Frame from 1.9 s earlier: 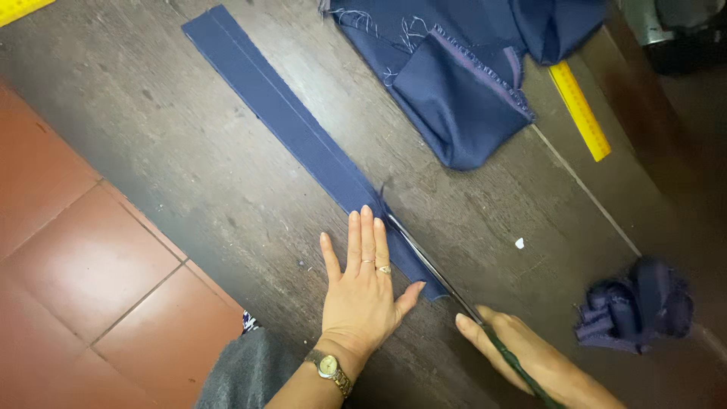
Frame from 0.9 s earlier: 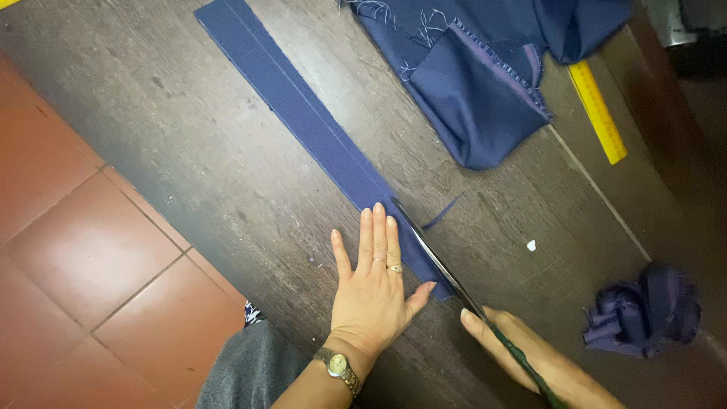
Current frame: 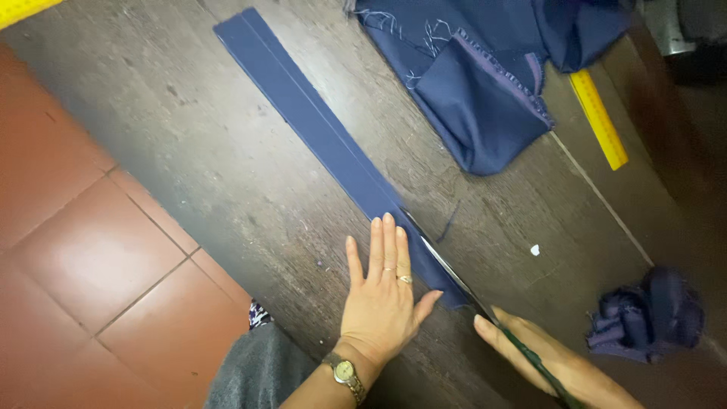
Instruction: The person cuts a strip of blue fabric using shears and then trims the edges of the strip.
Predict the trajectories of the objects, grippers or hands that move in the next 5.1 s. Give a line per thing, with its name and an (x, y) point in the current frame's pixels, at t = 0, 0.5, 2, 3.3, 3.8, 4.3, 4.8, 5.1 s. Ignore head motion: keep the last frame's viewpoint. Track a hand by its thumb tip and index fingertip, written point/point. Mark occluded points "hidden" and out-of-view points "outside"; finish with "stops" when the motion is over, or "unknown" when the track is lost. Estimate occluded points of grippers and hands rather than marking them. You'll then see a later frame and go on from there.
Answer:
green-handled metal shears: (483, 309) (489, 315) (474, 301) (486, 309) (454, 276) (456, 278) (443, 262) (440, 255)
left hand: (441, 292)/(401, 228) (402, 237)/(373, 177) (402, 238)/(372, 176) unknown
right hand: (475, 321)/(452, 319) (483, 330)/(481, 320) (462, 303)/(467, 332) (498, 342)/(511, 310) (446, 286)/(441, 302) (445, 286)/(463, 314) (432, 269)/(446, 297) (430, 267)/(447, 292)

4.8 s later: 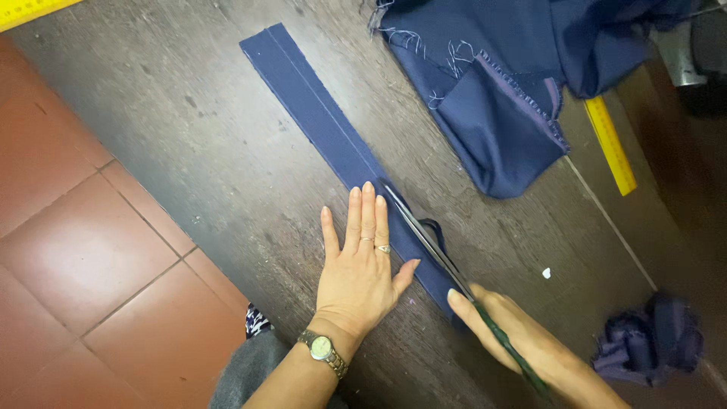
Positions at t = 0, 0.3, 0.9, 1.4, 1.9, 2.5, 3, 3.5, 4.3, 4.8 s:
green-handled metal shears: (460, 286) (456, 279) (461, 283) (462, 281) (464, 286) (461, 278) (463, 283) (444, 269) (446, 269) (441, 259)
straight blue fabric strip: (363, 180) (362, 181) (358, 179) (360, 176) (358, 167) (354, 158) (356, 156) (349, 152) stops
left hand: (419, 262)/(382, 197) (418, 263)/(381, 198) (415, 263)/(379, 198) (296, 145)/(258, 87) (343, 157)/(312, 86) (334, 139)/(300, 64) (344, 161)/(310, 76) stops
right hand: (450, 294)/(463, 322) (447, 291)/(463, 316) (445, 288)/(473, 310) (448, 290)/(474, 313) (451, 298)/(478, 322) (475, 340)/(461, 296) (455, 294)/(463, 317) (434, 278)/(438, 302) (433, 276)/(452, 303) (426, 270)/(435, 286)

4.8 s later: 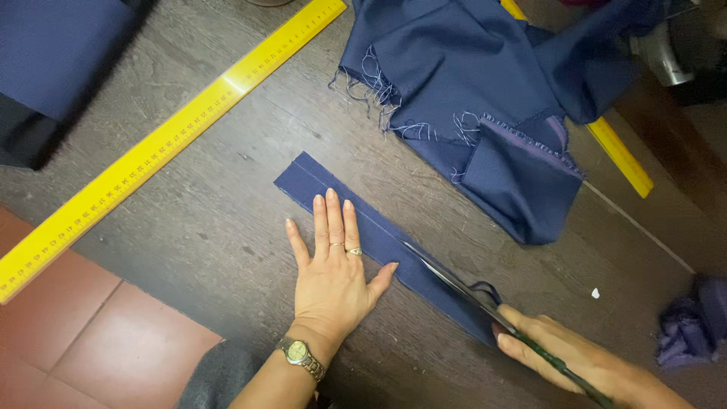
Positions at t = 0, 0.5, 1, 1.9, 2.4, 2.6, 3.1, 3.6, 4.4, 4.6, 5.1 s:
green-handled metal shears: (505, 324) (494, 314) (498, 318) (491, 314) (472, 303) (470, 301) (473, 303) (462, 295) (460, 293) (441, 280) (438, 276)
right hand: (497, 341)/(507, 349) (497, 335)/(491, 307) (499, 334)/(489, 307) (481, 327)/(506, 346) (461, 316)/(482, 333) (461, 312)/(479, 333) (467, 317)/(479, 333) (449, 304)/(467, 325) (448, 304)/(473, 323) (428, 291)/(451, 310) (425, 290)/(459, 312)

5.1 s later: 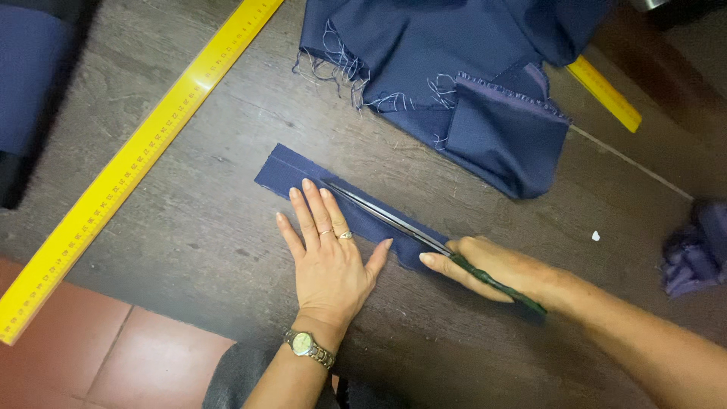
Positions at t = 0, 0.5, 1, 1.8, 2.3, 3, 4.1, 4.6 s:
green-handled metal shears: (435, 245) (435, 247) (437, 245) (422, 244) (415, 240) (406, 235) (382, 223) (372, 216)
straight blue fabric strip: (399, 241) (398, 241) (399, 241) (395, 243) (390, 242) (389, 240) (379, 237) (377, 242)
left hand: (390, 240)/(324, 190) (332, 205)/(306, 182) (331, 205)/(300, 175) (312, 204)/(293, 182) (312, 203)/(290, 181) (312, 203)/(291, 181) (314, 205)/(291, 199) (314, 204)/(291, 199)
right hand: (424, 261)/(461, 277) (427, 252)/(462, 282) (425, 249)/(457, 276) (405, 249)/(434, 271) (403, 247)/(421, 256) (404, 236)/(435, 273) (376, 228)/(414, 258) (365, 222)/(404, 251)

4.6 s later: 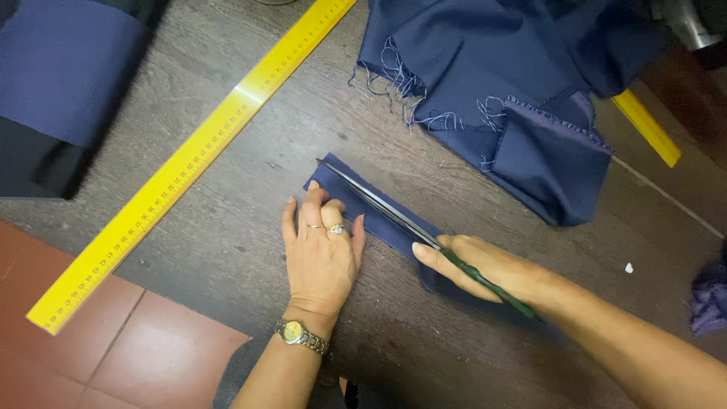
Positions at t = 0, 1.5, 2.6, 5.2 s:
green-handled metal shears: (427, 237) (664, 336) outside outside
straight blue fabric strip: (424, 261) (433, 265) (402, 259) (397, 255)
thin tapered blue fabric scrap: hidden (440, 231) outside outside
long blue fabric piece with purple selvage: (709, 295) (709, 295) (709, 295) outside
left hand: (362, 218)/(341, 212) (367, 222)/(349, 211) (338, 214)/(323, 201) (358, 211)/(337, 176)
right hand: (414, 241)/(449, 272) (665, 366)/(696, 356) outside outside

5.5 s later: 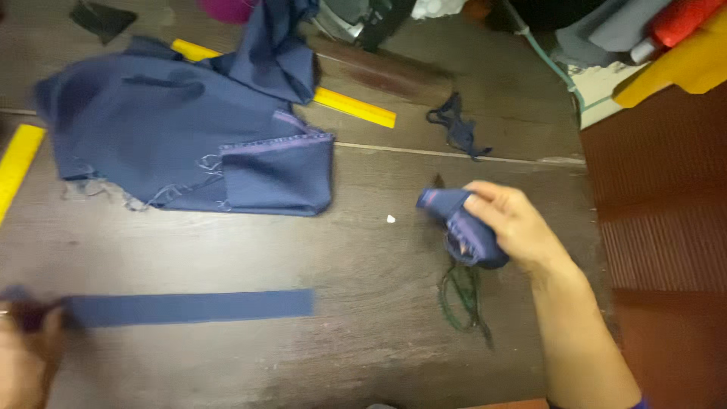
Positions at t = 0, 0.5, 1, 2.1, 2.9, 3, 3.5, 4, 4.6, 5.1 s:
straight blue fabric strip: (159, 308) (89, 315) stops
long blue fabric piece with purple selvage: (471, 231) (411, 277) (346, 327) (327, 351) (319, 355) (317, 352) (399, 324) (387, 305) (368, 281) (373, 273)
left hand: (66, 306)/(25, 311) (374, 292)/(381, 263) (257, 334)/(264, 313) (252, 345)/(249, 350) (235, 354)/(234, 353) (234, 359)/(233, 356) (215, 375)/(219, 376) (237, 303)/(240, 305) (190, 265)/(191, 245) (276, 258)/(273, 238)
right hand: (464, 203)/(456, 206) (396, 266)/(379, 263) (392, 330)/(394, 326) (462, 251)/(471, 225) (403, 341)/(399, 329) (412, 324)/(412, 319) (572, 302)/(579, 297) (546, 326)/(553, 331) (556, 319)/(557, 317) (550, 311)/(552, 313)

